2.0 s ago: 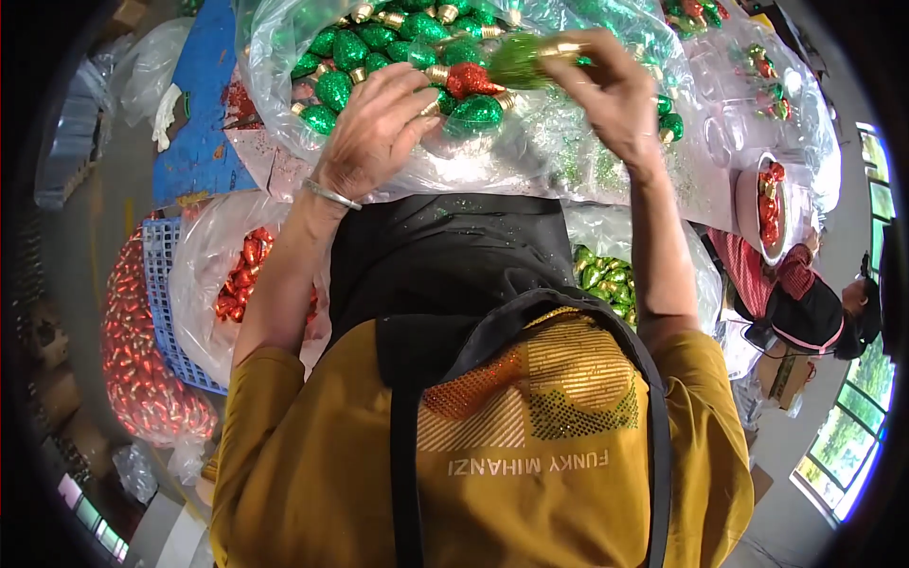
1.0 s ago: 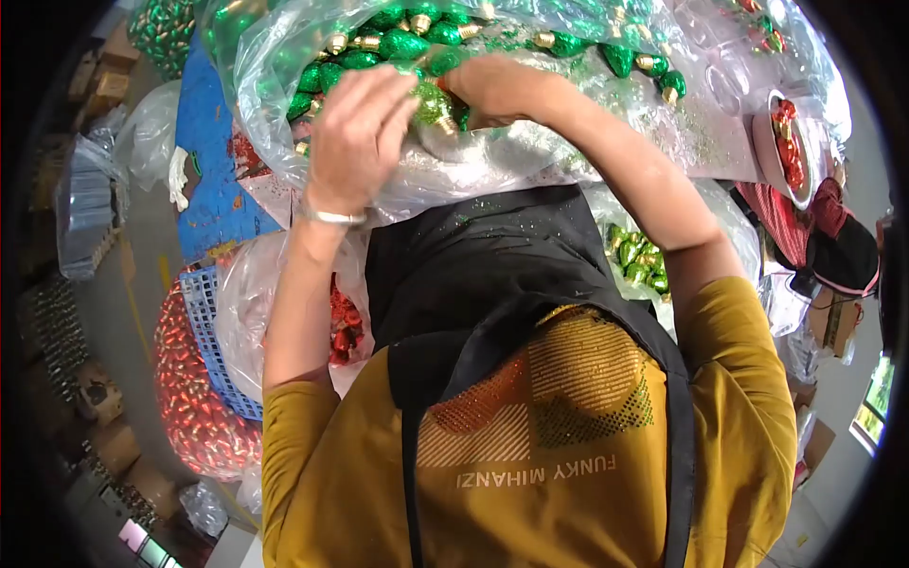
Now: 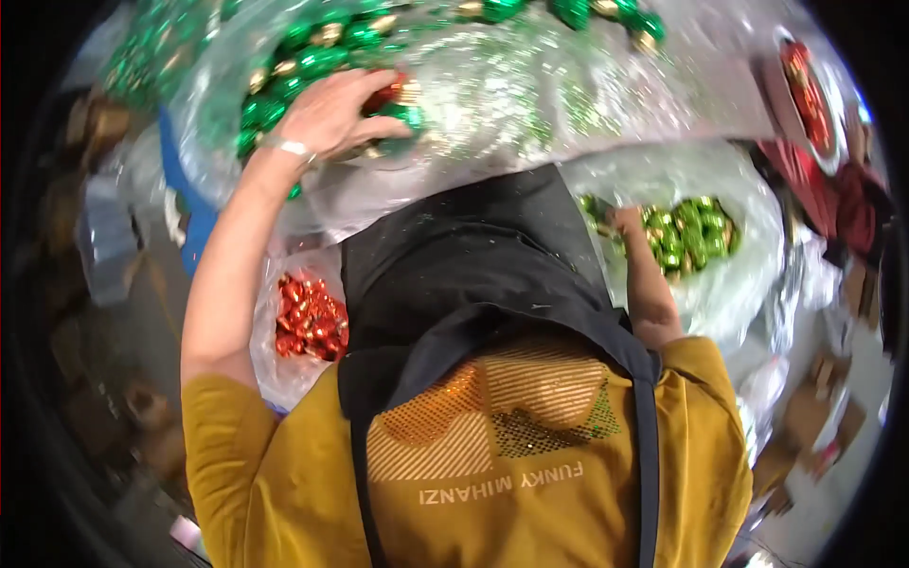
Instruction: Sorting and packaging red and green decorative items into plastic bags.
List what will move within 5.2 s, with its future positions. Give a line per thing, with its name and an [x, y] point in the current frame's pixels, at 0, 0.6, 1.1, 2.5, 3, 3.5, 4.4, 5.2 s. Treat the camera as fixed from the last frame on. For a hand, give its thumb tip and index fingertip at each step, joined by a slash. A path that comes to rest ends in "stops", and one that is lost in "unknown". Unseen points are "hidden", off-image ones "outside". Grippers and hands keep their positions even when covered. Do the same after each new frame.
clear plastic tub of ornaments: [389, 114] [358, 146] [344, 139] [332, 140] [332, 140] [332, 140] [332, 140] [330, 152]
lime glitter bulb ornament: hidden [617, 232] [583, 216] [533, 63] [520, 77] [517, 92] hidden [358, 135]
red glitter bulb ornament: hidden hidden hidden hidden hidden [285, 321] [328, 164] [315, 161]
green glitter bulb ornament: [497, 7] [497, 7] [497, 7] [474, 43] [473, 62] [456, 73] [436, 68] [265, 160]
left hand: [399, 130]/[392, 76] [375, 154]/[380, 125] [345, 164]/[350, 125] [348, 285]/[342, 279] [360, 272]/[346, 259] [298, 321]/[278, 313] [339, 205]/[317, 159] [330, 202]/[318, 178]
right hand: [605, 201]/[607, 183] [614, 220]/[614, 231] [575, 224]/[568, 201] [463, 53]/[469, 30] [449, 82]/[458, 53] [446, 87]/[459, 52] [436, 87]/[447, 48] [292, 123]/[311, 139]

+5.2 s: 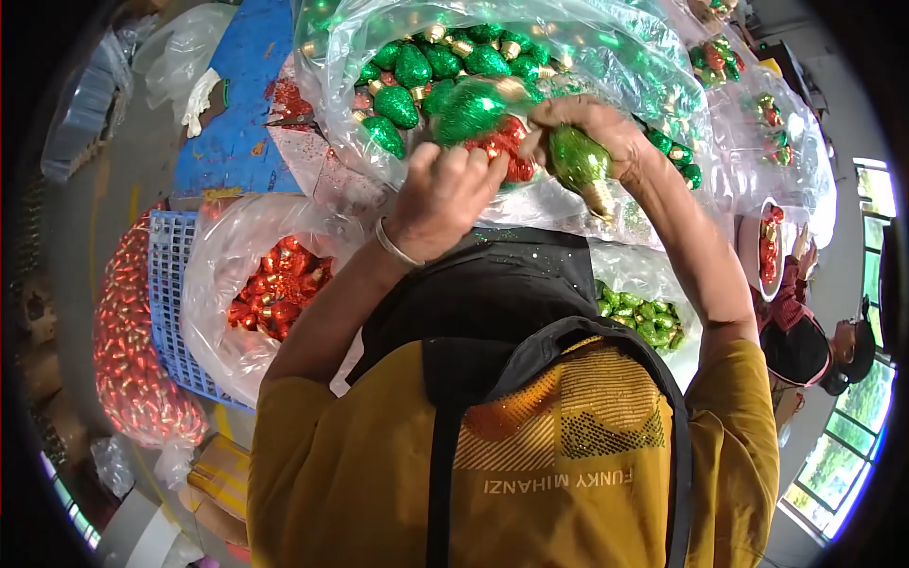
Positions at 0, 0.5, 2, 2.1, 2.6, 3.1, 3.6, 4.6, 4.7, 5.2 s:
clear plastic tub of ornaments: [483, 145] [482, 140] [496, 129] [498, 127] [499, 130] [514, 129] [592, 173] [716, 45] [705, 38] [705, 38]
lime glitter bulb ornament: [579, 160] hidden [535, 114] [535, 114] [531, 124] [569, 133] [611, 147] hidden hidden hidden
red glitter bulb ornament: [503, 146] [509, 142] [513, 143] [514, 141] [519, 141] [528, 148] [575, 163] [699, 34] hidden hidden
green glitter bulb ornament: [470, 111] [473, 98] [474, 94] [473, 92] [466, 95] [489, 94] [578, 112] hidden hidden hidden
empty clear plastic tub: hidden hidden hidden hidden hidden hidden [729, 123] [729, 123] [724, 119] [645, 177]
left hand: [482, 186]/[500, 162] [487, 186]/[505, 152] [506, 178]/[509, 132] [506, 178]/[508, 133] [501, 172]/[505, 129] [524, 165]/[532, 110] [579, 145]/[596, 109] [444, 131]/[445, 124] [441, 133]/[447, 124] [417, 211]/[415, 199]
right hand: [535, 110]/[523, 131] [425, 40]/[425, 26] [499, 38]/[516, 36] [499, 44]/[515, 41] [472, 56]/[505, 34] [503, 74]/[516, 41] [593, 204]/[602, 188] [714, 60]/[719, 55] [736, 93]/[740, 90] [688, 172]/[689, 162]

